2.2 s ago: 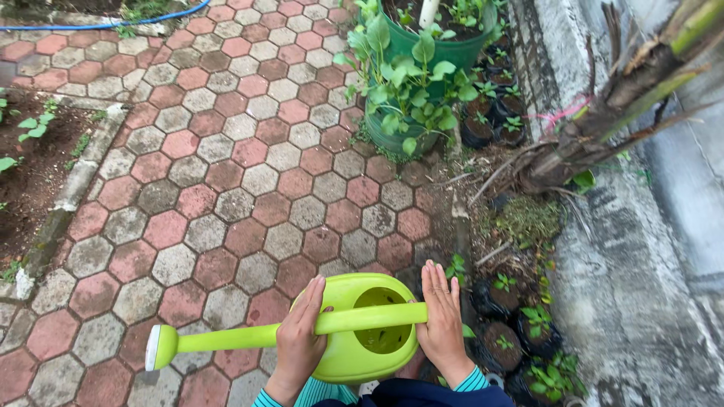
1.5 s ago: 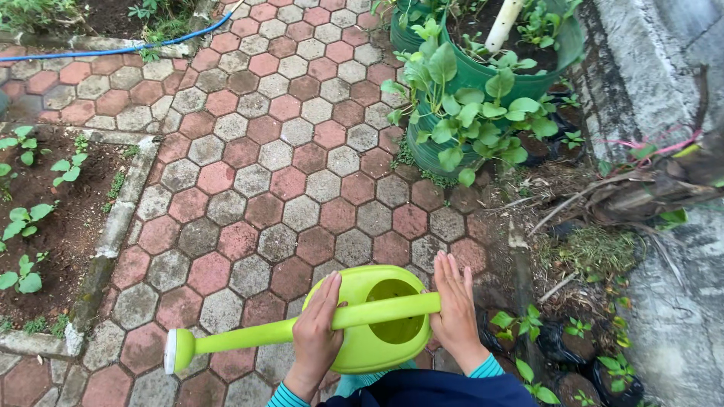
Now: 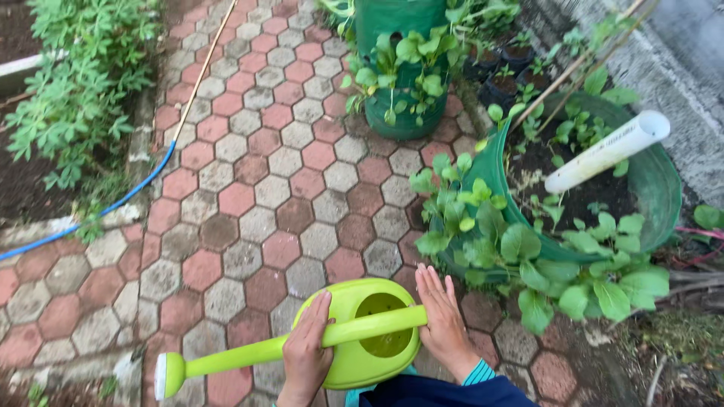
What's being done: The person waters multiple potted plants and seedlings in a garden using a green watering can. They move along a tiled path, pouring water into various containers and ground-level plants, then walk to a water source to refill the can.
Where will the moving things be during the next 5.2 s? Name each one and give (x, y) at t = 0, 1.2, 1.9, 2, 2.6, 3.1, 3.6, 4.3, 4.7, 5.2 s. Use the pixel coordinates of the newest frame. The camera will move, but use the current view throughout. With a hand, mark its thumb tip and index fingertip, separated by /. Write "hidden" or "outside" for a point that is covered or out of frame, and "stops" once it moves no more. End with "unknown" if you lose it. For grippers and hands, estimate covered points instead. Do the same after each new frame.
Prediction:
lime green watering can: (355, 332) (374, 93) (452, 54) (459, 49) (503, 29) (550, 25) (598, 20) (614, 55) (590, 87) (560, 117)
left hand: (329, 322)/(326, 294) (371, 80)/(389, 62) (448, 41)/(473, 29) (456, 37)/(482, 26) (503, 20)/(526, 17) (552, 13)/(563, 11) (608, 14)/(616, 11) (618, 41)/(615, 56) (597, 76)/(585, 84) (567, 114)/(561, 119)
right hand: (415, 306)/(419, 269) (417, 132)/(440, 103) (468, 96)/(496, 79) (473, 92)/(502, 76) (501, 66)/(529, 56) (541, 59)/(566, 52) (571, 38)/(580, 40) (571, 47)/(575, 53) (564, 59)/(564, 72) (541, 88)/(536, 87)

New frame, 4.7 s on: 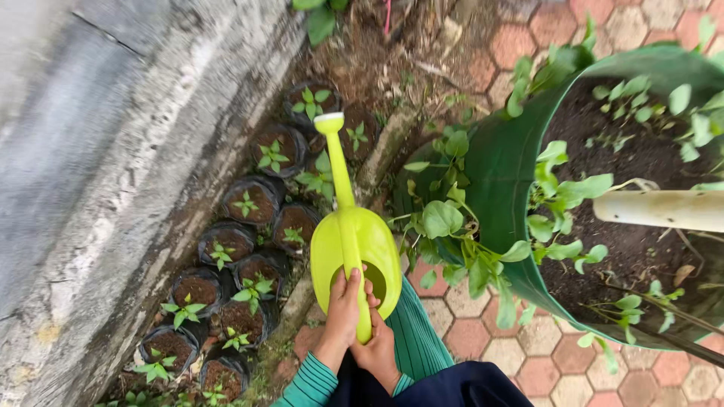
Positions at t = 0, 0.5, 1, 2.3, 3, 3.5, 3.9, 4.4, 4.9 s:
lime green watering can: (353, 258) (350, 242) (347, 228) (342, 209) (314, 154) (338, 168) (344, 160) (351, 161) (360, 169)
left hand: (356, 269)/(366, 269) (359, 241)/(364, 241) (362, 222)/(365, 222) (353, 229)/(357, 219) (335, 166)/(333, 154) (352, 163)/(352, 152) (355, 160)/(358, 141) (352, 143)/(337, 114) (350, 134)/(341, 112)
right hand: (347, 332)/(357, 309) (340, 302)/(341, 308) (346, 268)/(343, 275) (339, 281)/(341, 276) (358, 219)/(356, 217) (356, 198)/(362, 191) (372, 182)/(378, 167) (373, 177)/(380, 165) (368, 162)/(368, 133)

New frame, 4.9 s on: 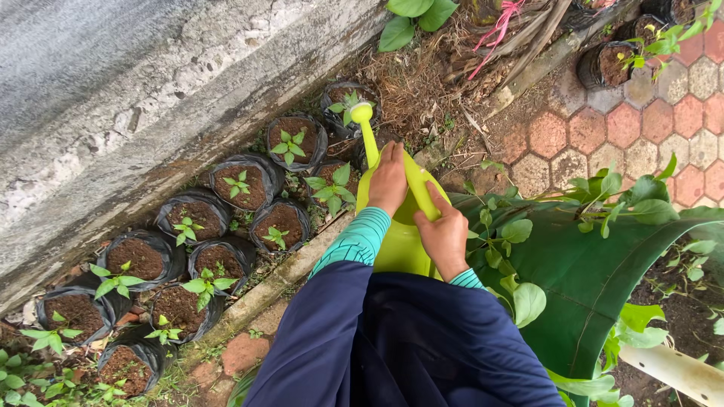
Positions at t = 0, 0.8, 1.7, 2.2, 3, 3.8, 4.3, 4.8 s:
lime green watering can: (399, 213) (404, 222) (370, 267) (387, 296) (407, 322) (349, 330) (349, 314) (366, 327)
left hand: (397, 168)/(397, 142) (403, 182)/(403, 154) (360, 224)/(346, 195) (384, 248)/(368, 227) (402, 279)/(395, 258) (339, 278)/(304, 263) (338, 268)/(308, 252) (355, 287)/(323, 278)
right hand: (419, 214)/(430, 183) (421, 219)/(433, 189) (378, 272)/(380, 237) (397, 308)/(403, 273) (417, 337)/(425, 306) (353, 344)/(345, 309) (351, 332)/(340, 297) (370, 345)/(358, 314)

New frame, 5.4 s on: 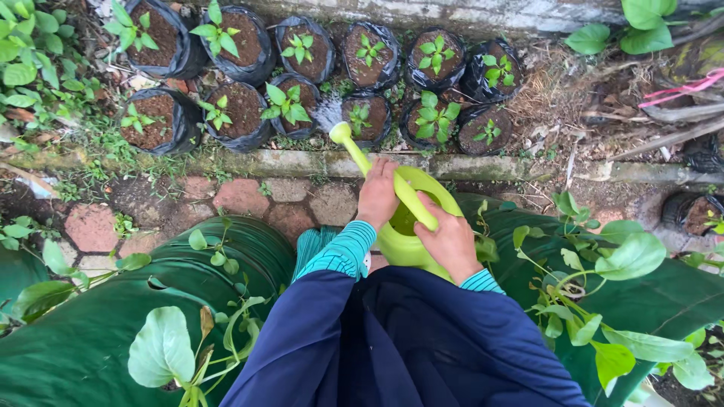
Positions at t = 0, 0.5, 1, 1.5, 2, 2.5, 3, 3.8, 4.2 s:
lime green watering can: (416, 215) (399, 187) (412, 163) (422, 109) (434, 81) (356, 50) (334, 41) (324, 113) (271, 102)
left hand: (405, 180)/(394, 163) (374, 157)/(376, 145) (397, 127)/(400, 117) (400, 73)/(404, 60) (407, 60)/(410, 45) (329, 28)/(331, 15) (317, 16)/outside (305, 101)/(304, 90) (248, 97)/(245, 85)
right hand: (416, 224)/(418, 190) (409, 197)/(399, 163) (430, 170)/(426, 131) (436, 106)/(429, 67) (443, 76)/(433, 38) (359, 42)/(340, 1) (329, 24)/outside (321, 109)/(295, 79) (265, 107)/(234, 79)

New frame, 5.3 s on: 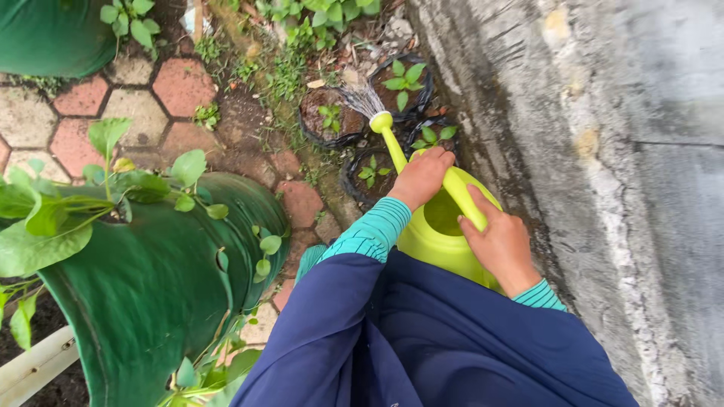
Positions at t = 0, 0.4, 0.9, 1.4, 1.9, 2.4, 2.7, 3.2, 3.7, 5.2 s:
lime green watering can: (449, 217) (494, 202) (485, 215) (523, 268) (551, 337) (428, 243) (392, 173) (322, 97) outside outside
left hand: (441, 169)/(447, 163) (484, 157)/(489, 152) (481, 177)/(489, 169) (521, 289)/(543, 287) (568, 353)/(593, 350) (464, 258)/(491, 252) (389, 152)/(432, 142) (311, 58)/(337, 48) outside outside
right hand: (463, 223)/(471, 189) (505, 204)/(515, 171) (503, 235)/(515, 206) (567, 331)/(586, 322) (626, 404)/(663, 406) (492, 351)/(535, 326) (459, 289)/(495, 262) (376, 201)/(410, 173) (259, 104)/(300, 81) outside

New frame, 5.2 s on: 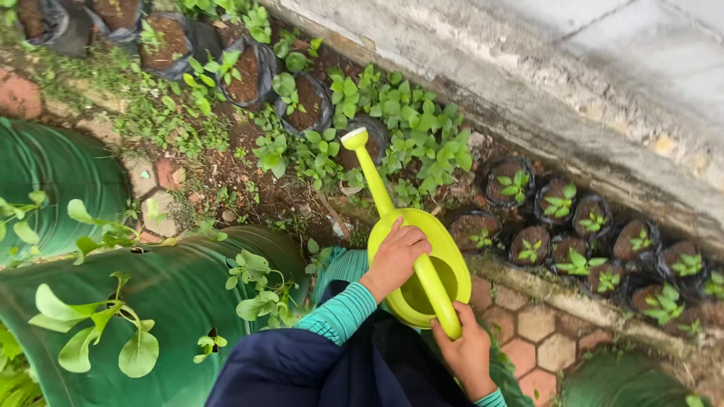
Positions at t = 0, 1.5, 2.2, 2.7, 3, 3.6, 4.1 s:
lime green watering can: (419, 265) (425, 247) (368, 186) (376, 156) (374, 152) (294, 114) (273, 98)
left hand: (419, 253)/(427, 251) (411, 222)/(421, 213) (355, 162)/(363, 146) (357, 141)/(363, 126) (357, 134)/(362, 118) (278, 92)/(279, 76) (270, 76)/(275, 58)
right hand: (433, 320)/(450, 301) (424, 262)/(435, 238) (367, 196)/(376, 168) (373, 164)/(376, 137) (374, 164)/(379, 135) (282, 113)/(287, 83) (256, 87)/(266, 60)

